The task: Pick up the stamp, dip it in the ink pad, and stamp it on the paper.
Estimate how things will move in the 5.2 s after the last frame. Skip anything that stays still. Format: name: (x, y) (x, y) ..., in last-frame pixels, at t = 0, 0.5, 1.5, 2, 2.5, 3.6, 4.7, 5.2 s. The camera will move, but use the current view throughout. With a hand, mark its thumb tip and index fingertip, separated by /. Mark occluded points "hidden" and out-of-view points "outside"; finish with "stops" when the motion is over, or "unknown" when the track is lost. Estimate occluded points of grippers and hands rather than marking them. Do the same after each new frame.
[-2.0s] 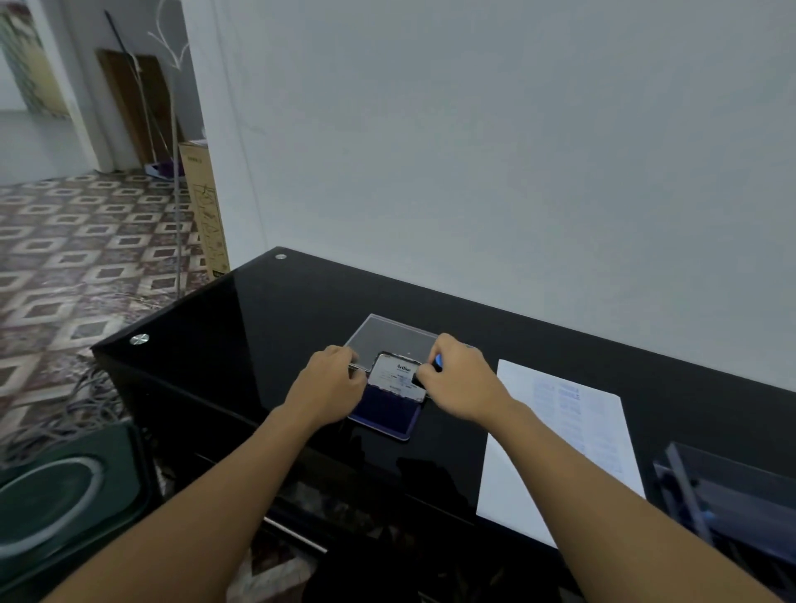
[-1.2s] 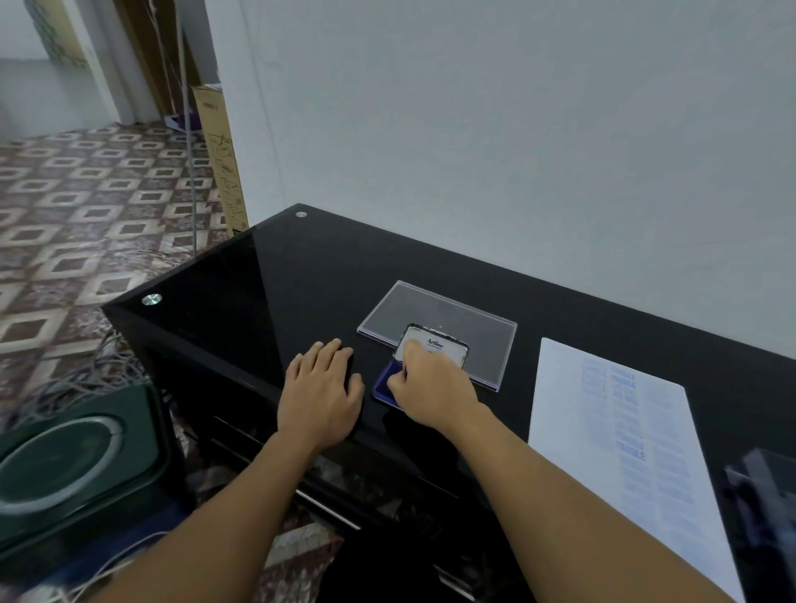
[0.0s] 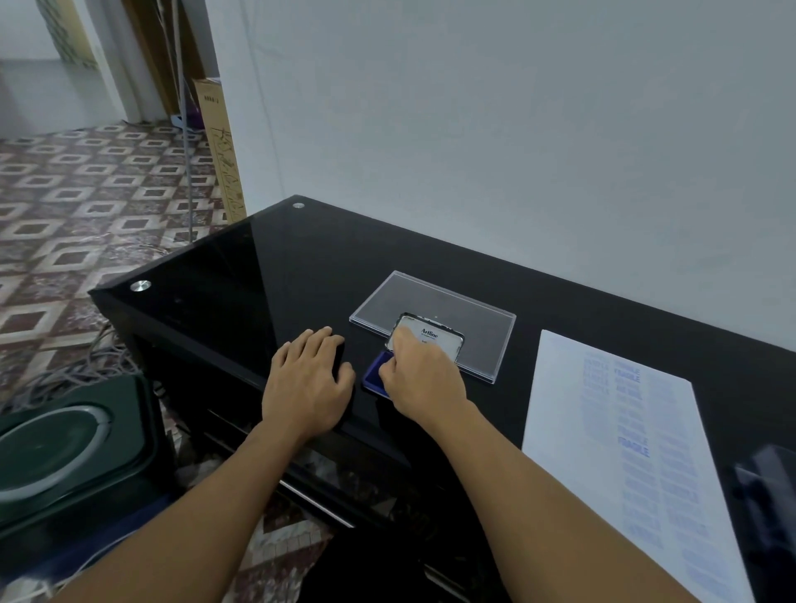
blue-handled rubber stamp: hidden hidden (568, 359) (584, 331) (570, 333) (560, 338) (601, 307) (616, 310)
left hand: (346, 361)/(338, 336) (347, 360)/(340, 335) (504, 321)/(501, 309) (526, 341)/(521, 330) (535, 347)/(523, 329) stops
right hand: (394, 355)/(399, 355) (392, 355)/(396, 354) (562, 350)/(575, 361) (579, 325)/(587, 332) (563, 329)/(573, 334) (561, 332)/(572, 337) (592, 303)/(601, 310) (606, 307)/(615, 315)

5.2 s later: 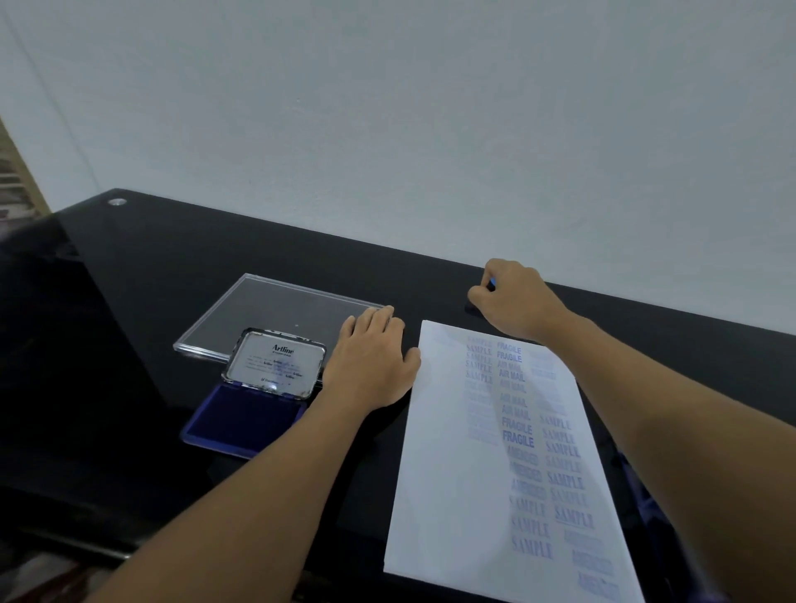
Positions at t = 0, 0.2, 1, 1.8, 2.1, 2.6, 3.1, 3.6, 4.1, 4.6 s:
blue-handled rubber stamp: (486, 290) (486, 294) (378, 308) (238, 385) hidden hidden hidden hidden hidden (272, 393)
left hand: (411, 346)/(400, 323) (410, 346)/(399, 323) (286, 334)/(283, 314) (178, 391)/(174, 357) (178, 391)/(173, 358) (175, 388)/(172, 358) (175, 389)/(172, 359) (175, 390)/(170, 357) (175, 391)/(170, 358) (184, 383)/(182, 362)
right hand: (476, 288)/(486, 296) (477, 292)/(487, 300) (367, 307)/(382, 314) (231, 386)/(242, 389) (231, 385)/(241, 381) (233, 380)/(235, 384) (230, 381)/(234, 384) (235, 384)/(236, 386) (232, 384)/(234, 384) (260, 385)/(272, 396)

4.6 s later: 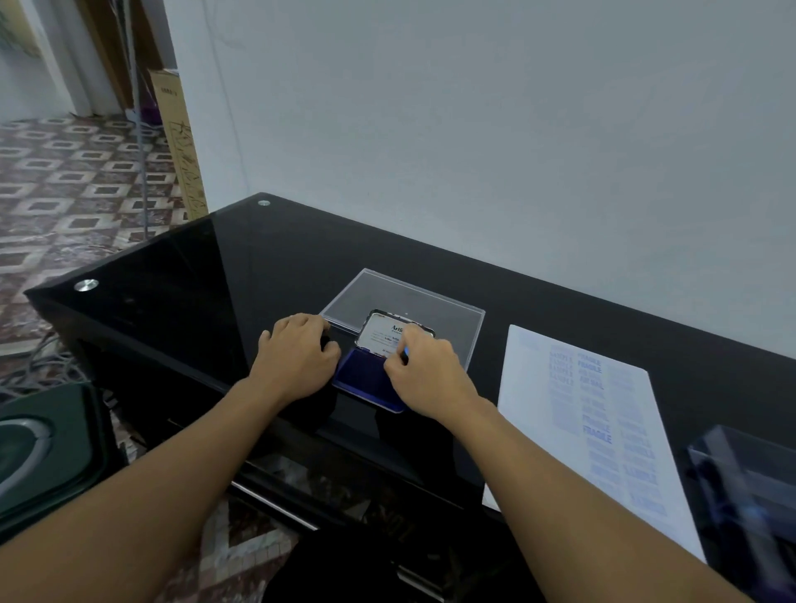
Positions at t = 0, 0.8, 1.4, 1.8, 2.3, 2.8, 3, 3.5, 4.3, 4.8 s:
blue-handled rubber stamp: (403, 358) (568, 343) (542, 333) (533, 335) (525, 339) (526, 337) (525, 337) (525, 338) (540, 330) (575, 327)
left hand: (333, 343)/(327, 329) (504, 341)/(499, 325) (499, 357)/(492, 341) stops
right hand: (395, 350)/(403, 360) (562, 340)/(569, 347) (533, 334)/(541, 336) (526, 334)/(535, 337) (529, 334)/(536, 336) (529, 330)/(537, 333) (527, 332)/(535, 334) (532, 334)/(537, 335) (539, 324)/(546, 332) (570, 324)/(578, 331)

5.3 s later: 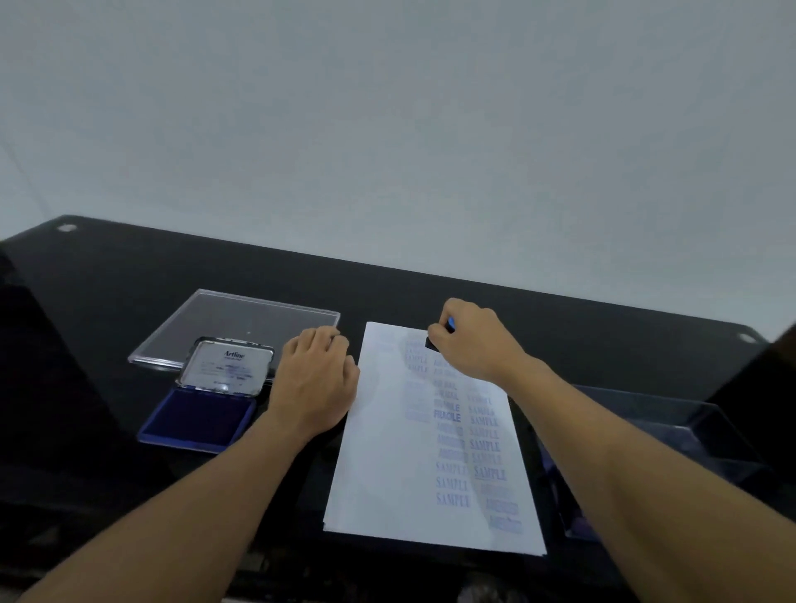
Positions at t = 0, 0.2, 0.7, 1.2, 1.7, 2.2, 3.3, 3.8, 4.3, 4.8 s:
blue-handled rubber stamp: (444, 331) (520, 341) (724, 405) (661, 429) hidden hidden hidden hidden hidden hidden
blue-handled rubber stamp: hidden (568, 445) (568, 445) (568, 445) (568, 445) (568, 445) (575, 421) (523, 364) (325, 358) (214, 373)
left hand: (345, 358)/(341, 360) (354, 358)/(346, 363) (555, 356)/(547, 353) (608, 411)/(604, 393) (607, 412)/(604, 392) (575, 390)/(572, 370) (517, 423)/(509, 409) (414, 387)/(409, 368) (171, 393)/(181, 377) (113, 408)/(106, 380)
right hand: (436, 326)/(446, 335) (510, 335)/(520, 347) (707, 401)/(725, 410) (658, 418)/(675, 421) (658, 416)/(664, 426) (672, 408)/(678, 414) (569, 421)/(574, 428) (519, 366)/(534, 368) (311, 369)/(323, 365) (195, 379)/(210, 385)

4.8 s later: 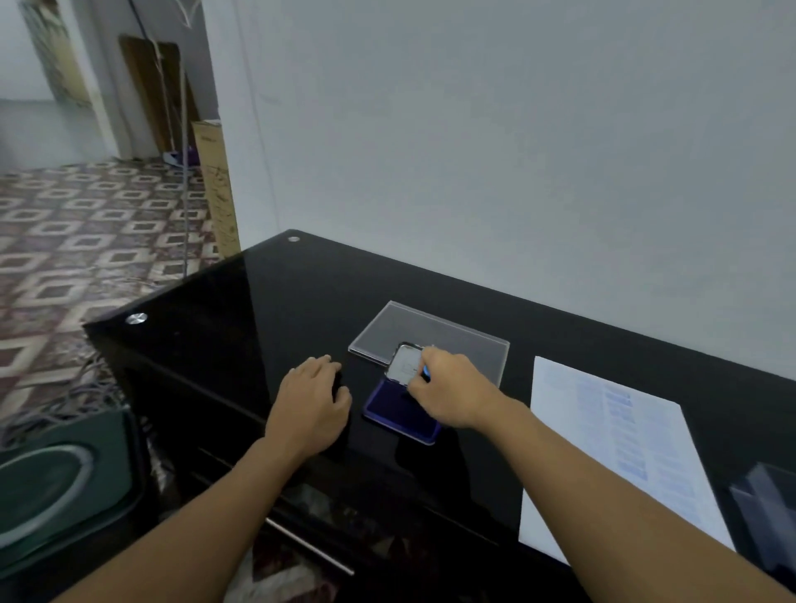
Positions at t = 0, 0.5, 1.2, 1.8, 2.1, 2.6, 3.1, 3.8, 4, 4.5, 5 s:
blue-handled rubber stamp: (423, 374) (388, 382) hidden hidden hidden (477, 404) (579, 414) (561, 377) (561, 371) (548, 375) (548, 375)
left hand: (343, 385)/(335, 362) (343, 385)/(338, 361) (343, 387)/(337, 365) (343, 387)/(338, 364) (343, 386)/(338, 361) (403, 368)/(401, 353) (529, 418)/(526, 393) (531, 430)/(524, 410) stops
right hand: (415, 376)/(426, 384) (383, 379)/(394, 381) (385, 378)/(394, 381) (386, 379)/(393, 381) (386, 380)/(392, 384) (469, 397)/(481, 405) (576, 406)/(587, 417) (556, 377)/(565, 380) (553, 372)/(564, 375) (547, 372)/(557, 376) (547, 372)/(556, 375)

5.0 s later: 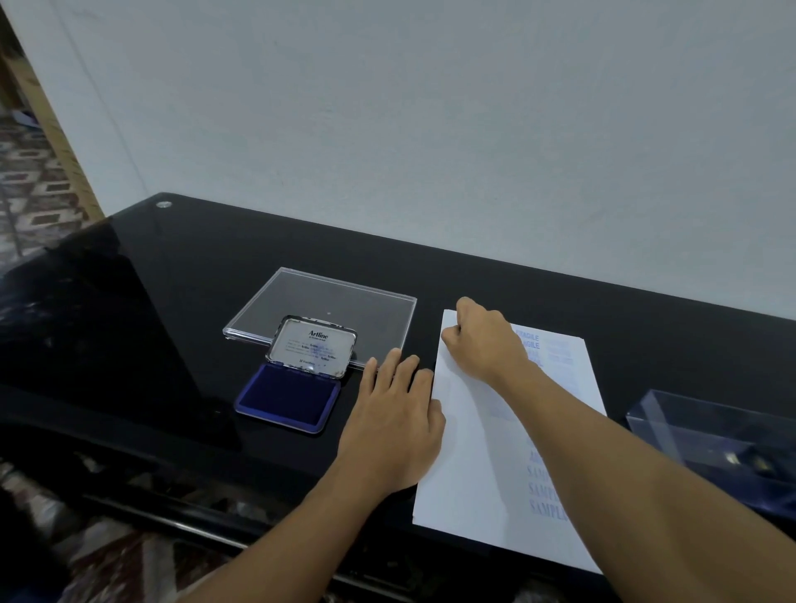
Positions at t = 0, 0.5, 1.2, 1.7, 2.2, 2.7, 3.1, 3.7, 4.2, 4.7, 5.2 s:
blue-handled rubber stamp: (455, 328) (455, 329) (500, 305) (510, 303) (365, 335) (279, 349) (265, 369) hidden hidden hidden (301, 361)
left hand: (432, 396)/(428, 369) (432, 395)/(428, 369) (430, 391)/(429, 365) (419, 374)/(417, 349) (258, 350)/(259, 337) (200, 367)/(192, 341) (206, 373)/(198, 343) stops
right hand: (454, 326)/(462, 328) (453, 324)/(462, 327) (491, 303)/(504, 312) (499, 301)/(512, 310) (354, 340)/(372, 344) (273, 352)/(283, 360) (263, 362)/(273, 368) (266, 364)/(270, 362) (263, 361)/(270, 360) (267, 367)/(268, 365) (289, 356)/(301, 364)

